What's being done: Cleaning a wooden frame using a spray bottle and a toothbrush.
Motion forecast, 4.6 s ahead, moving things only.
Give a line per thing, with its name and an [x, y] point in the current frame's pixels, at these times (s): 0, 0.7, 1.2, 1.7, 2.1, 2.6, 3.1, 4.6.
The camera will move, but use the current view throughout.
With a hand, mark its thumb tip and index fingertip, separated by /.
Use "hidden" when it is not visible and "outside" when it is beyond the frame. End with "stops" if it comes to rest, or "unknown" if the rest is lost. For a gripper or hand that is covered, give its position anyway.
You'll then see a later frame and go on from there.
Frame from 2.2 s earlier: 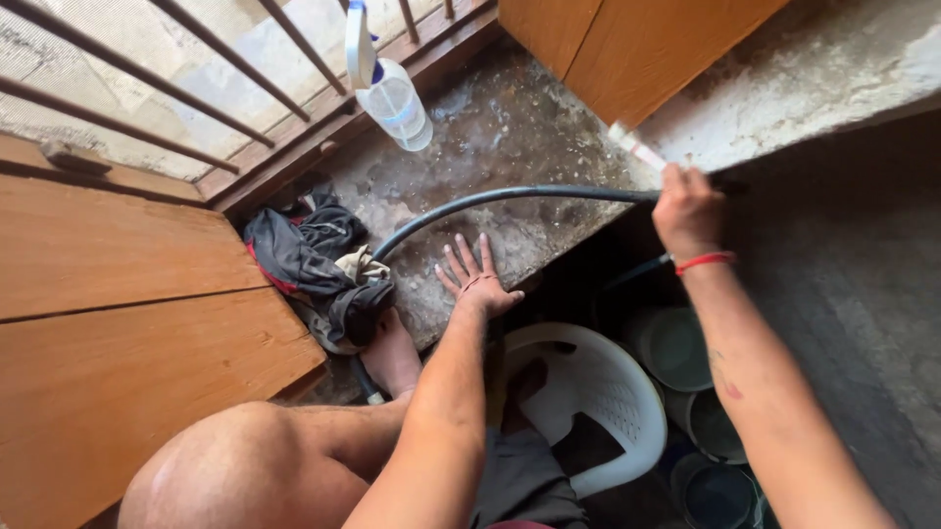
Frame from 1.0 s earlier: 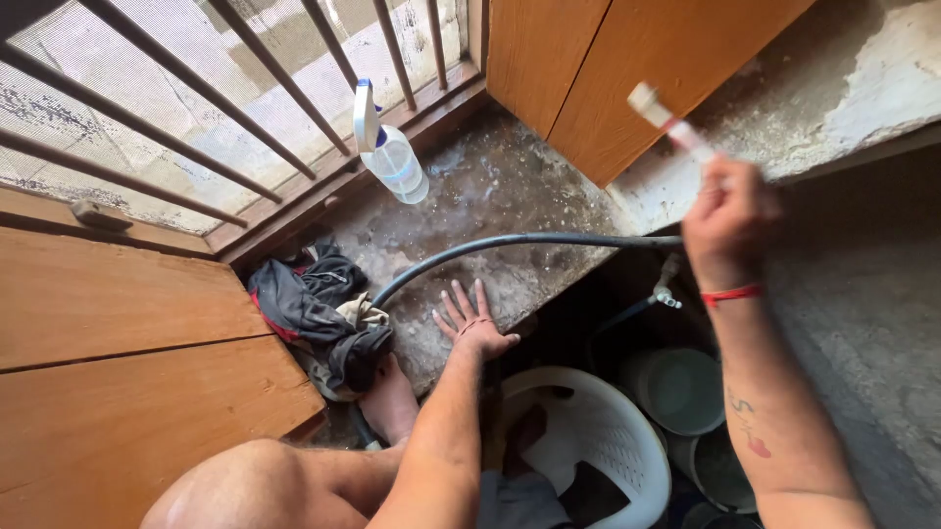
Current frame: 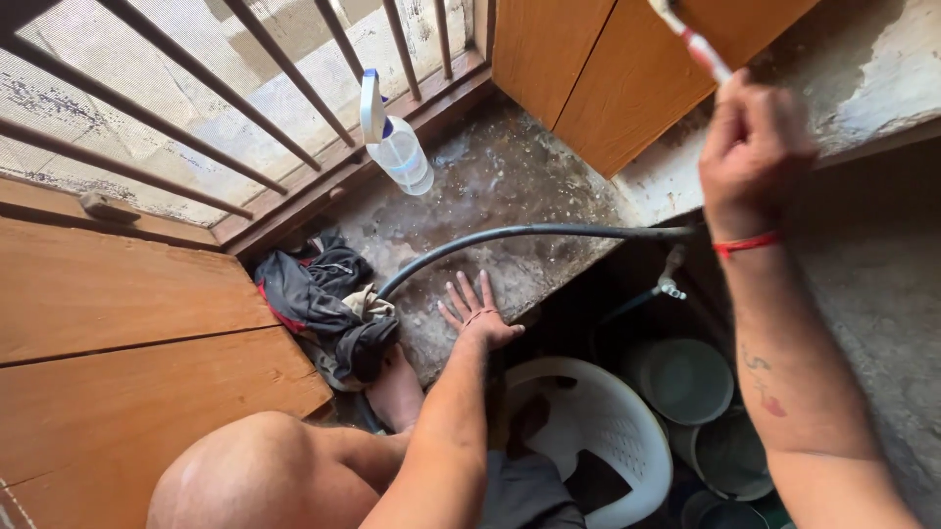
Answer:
red and white toothbrush: [707, 57] [626, 155] [664, 108] outside outside outside outside outside
left hand: [524, 331]/[480, 272] [526, 326]/[481, 271] [562, 186]/[534, 164] [601, 27]/outside [601, 68]/outside [575, 75]/outside [578, 81]/outside [573, 88]/outside
right hand: [720, 97]/[715, 128] [651, 159]/[655, 166] [690, 114]/[696, 115] [772, 9]/[778, 15] outside outside outside outside/[721, 11]

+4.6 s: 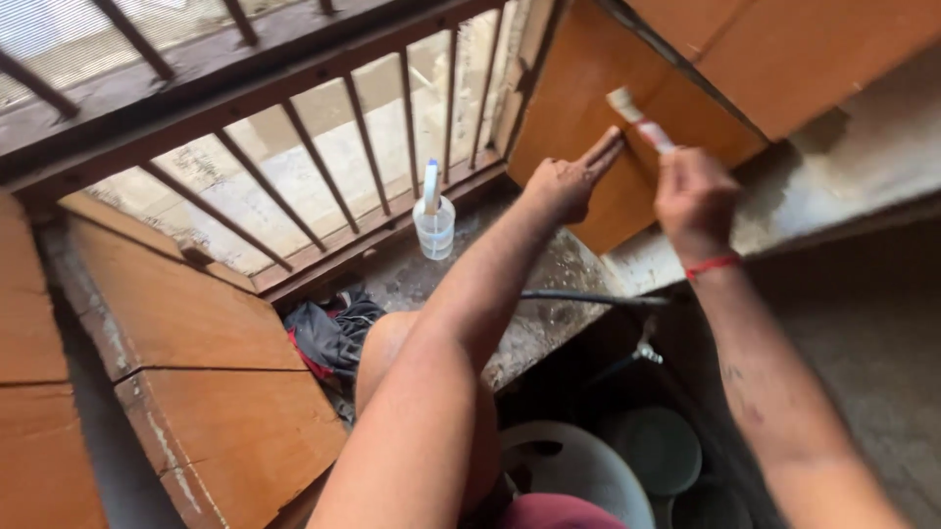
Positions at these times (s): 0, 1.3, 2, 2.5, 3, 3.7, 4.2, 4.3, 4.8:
red and white toothbrush: [654, 135] [689, 212] [683, 208] [645, 229] [642, 237] [650, 224] [692, 189] [674, 191] [690, 182]
clear spray bottle with white trigger head: [432, 220] [432, 220] [432, 220] [432, 220] [439, 230] [455, 239] [542, 277] [540, 276] [546, 271]
left hand: [573, 198]/[618, 136] [555, 202]/[599, 141] [547, 197]/[601, 144] [562, 206]/[599, 146] [448, 186]/[376, 174] [477, 208]/[463, 200] [573, 236]/[574, 229] [579, 239]/[577, 237] [583, 235]/[580, 231]
right hand: [680, 148]/[682, 160] [715, 223]/[718, 230] [698, 228]/[698, 241] [668, 237]/[674, 246] [664, 240]/[667, 248] [675, 227]/[680, 234] [698, 213]/[698, 221] [690, 210]/[693, 218] [701, 207]/[700, 215]

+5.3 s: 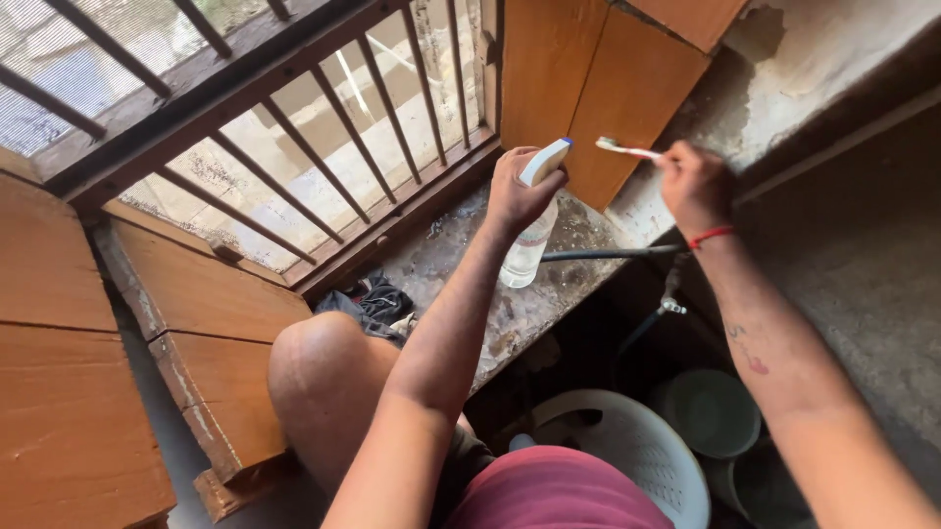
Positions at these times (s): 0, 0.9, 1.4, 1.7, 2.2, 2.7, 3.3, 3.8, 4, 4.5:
red and white toothbrush: [641, 153] [641, 180] [639, 176] [628, 202] [645, 175] [647, 156] [617, 186] [631, 130] [609, 172] [603, 164]
clear spray bottle with white trigger head: [532, 220] [542, 232] [539, 241] [542, 249] [535, 253] [531, 254] [529, 242] [529, 236] [527, 233] [520, 229]
left hand: [561, 177]/[556, 171] [572, 192]/[571, 183] [570, 199]/[568, 189] [574, 208]/[572, 200] [568, 213]/[563, 204] [562, 213]/[559, 208] [553, 203]/[550, 194] [549, 199]/[546, 191] [545, 199]/[547, 191] [536, 188]/[534, 182]
right hand: [675, 144]/[677, 155] [672, 180]/[672, 184] [664, 180]/[663, 191] [650, 202]/[651, 211] [668, 192]/[668, 203] [665, 174]/[666, 183] [637, 185]/[639, 192] [648, 148]/[653, 155] [629, 179]/[633, 186] [629, 160]/[632, 165]

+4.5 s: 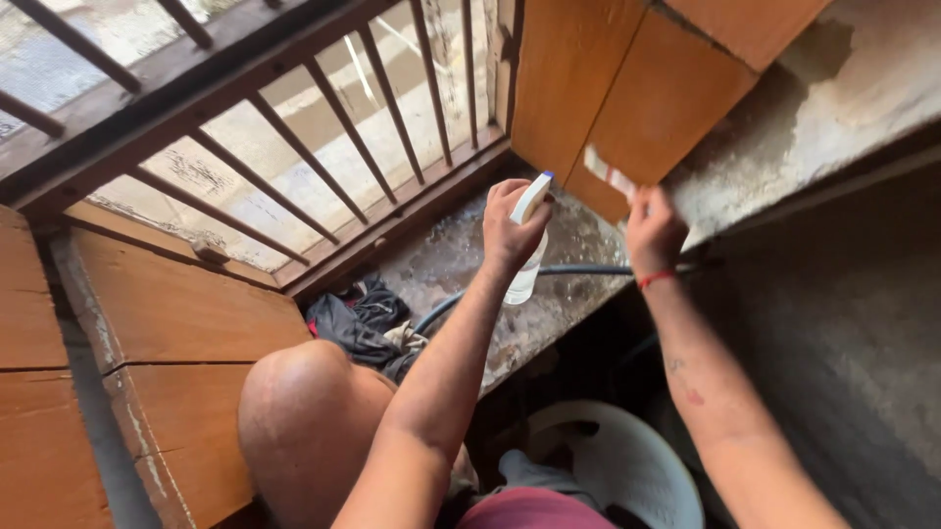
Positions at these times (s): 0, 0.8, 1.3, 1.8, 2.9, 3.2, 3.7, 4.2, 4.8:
red and white toothbrush: [619, 181] [632, 104] [617, 151] [616, 101] [564, 120] [584, 36] [565, 138] [563, 134] [581, 120]
clear spray bottle with white trigger head: [526, 242] [527, 221] [526, 219] [512, 205] [497, 199] [499, 202] [494, 205] [489, 207] [491, 218]
left hand: [548, 205]/[546, 198] [544, 182]/[542, 174] [547, 175]/[547, 167] [529, 155]/[529, 149] [504, 148]/[505, 150] [504, 151]/[505, 154] [503, 160]/[503, 155] [498, 169]/[501, 166] [504, 182]/[505, 179]
right hand: [648, 179]/[650, 185] [649, 128]/[650, 141] [647, 147]/[649, 161] [640, 108]/[645, 124] [583, 111]/[590, 120] [599, 57]/[604, 76] [585, 129]/[589, 142] [579, 130]/[582, 138] [595, 139]/[599, 145]

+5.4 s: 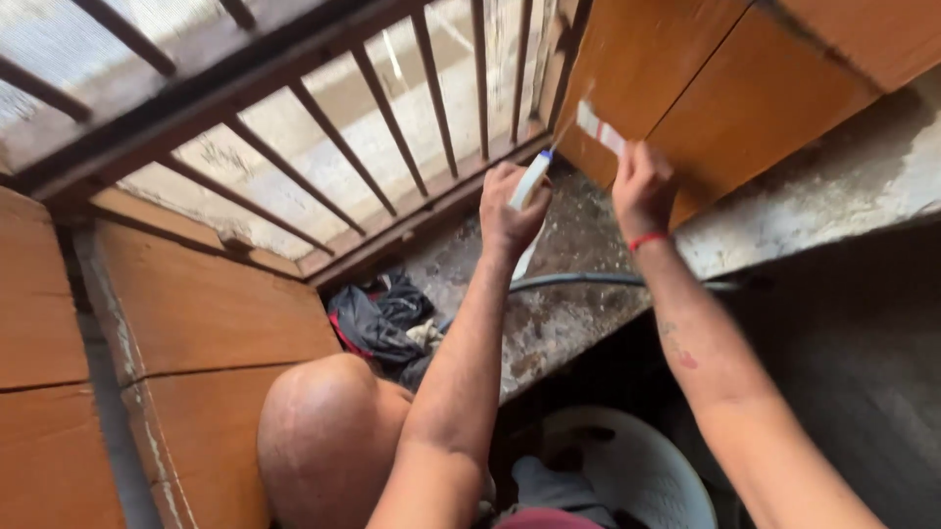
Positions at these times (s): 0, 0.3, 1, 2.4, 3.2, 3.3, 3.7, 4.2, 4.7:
red and white toothbrush: [609, 138] [603, 171] [592, 148] [661, 168] [655, 157] [630, 179] [650, 164] [630, 187] [612, 198]
clear spray bottle with white trigger head: [529, 216] [528, 229] [507, 241] [521, 248] [465, 238] [450, 237] [444, 244] stops
left hand: [543, 191]/[543, 184] [544, 192]/[544, 189] [521, 203]/[520, 205] [546, 229]/[545, 221] [474, 218]/[459, 206] [461, 216]/[446, 205] [480, 235]/[420, 215] [543, 366]/[515, 323] [564, 379]/[506, 327]
right hand: [626, 154]/[629, 165] [619, 166]/[621, 172] [615, 150]/[618, 158] [668, 192]/[672, 200] [667, 178]/[669, 183] [653, 191]/[656, 197] [664, 186]/[667, 187] [645, 195]/[650, 203] [628, 196]/[635, 207]

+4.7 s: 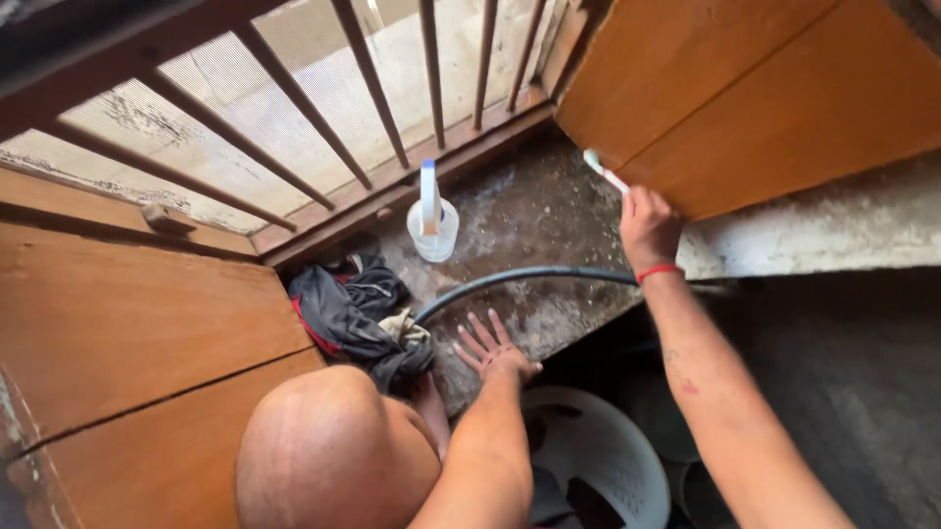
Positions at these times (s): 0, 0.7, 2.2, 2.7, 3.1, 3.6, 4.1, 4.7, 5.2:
red and white toothbrush: [615, 181] [616, 109] [579, 122] [617, 121] [614, 157] [652, 144] [669, 141] [789, 107] [767, 128]
right hand: [633, 180]/[638, 193] [624, 134]/[625, 147] [601, 128]/[603, 134] [637, 136]/[640, 149] [631, 158]/[636, 164] [672, 162]/[676, 173] [691, 166]/[693, 181] [783, 154]/[783, 165] [771, 172]/[772, 188]

